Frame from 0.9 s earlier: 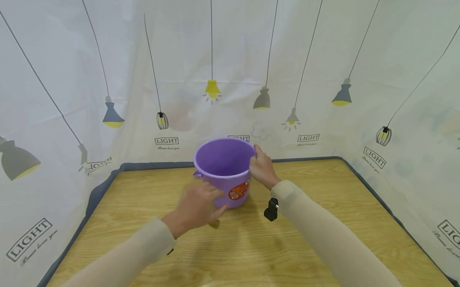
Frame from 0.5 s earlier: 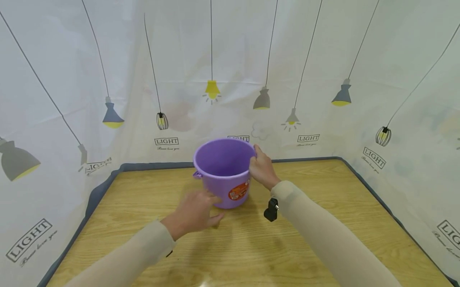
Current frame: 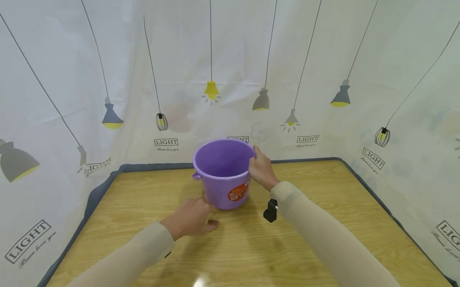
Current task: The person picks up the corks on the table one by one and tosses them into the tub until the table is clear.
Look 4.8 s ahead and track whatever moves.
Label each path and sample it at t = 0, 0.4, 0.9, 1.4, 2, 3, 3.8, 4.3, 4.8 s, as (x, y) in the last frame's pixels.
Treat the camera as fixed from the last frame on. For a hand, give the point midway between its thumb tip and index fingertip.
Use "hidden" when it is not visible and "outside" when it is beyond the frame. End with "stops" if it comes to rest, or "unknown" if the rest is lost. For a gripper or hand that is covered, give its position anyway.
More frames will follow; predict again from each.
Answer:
small tan cork: (213, 223) (213, 223) (213, 223) (214, 222) (214, 222) (219, 216) (223, 202) (225, 189) (224, 174)
left hand: (216, 219) (213, 220) (212, 222) (213, 223) (214, 222) (222, 216) (226, 202) (226, 189) (226, 175)

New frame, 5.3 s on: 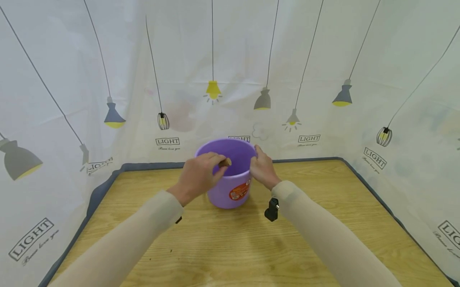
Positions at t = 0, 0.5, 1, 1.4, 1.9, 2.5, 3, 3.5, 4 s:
left hand: (228, 164) (229, 160) (230, 164) (229, 159) (229, 159) (230, 162) (222, 163) (214, 164) (204, 166)

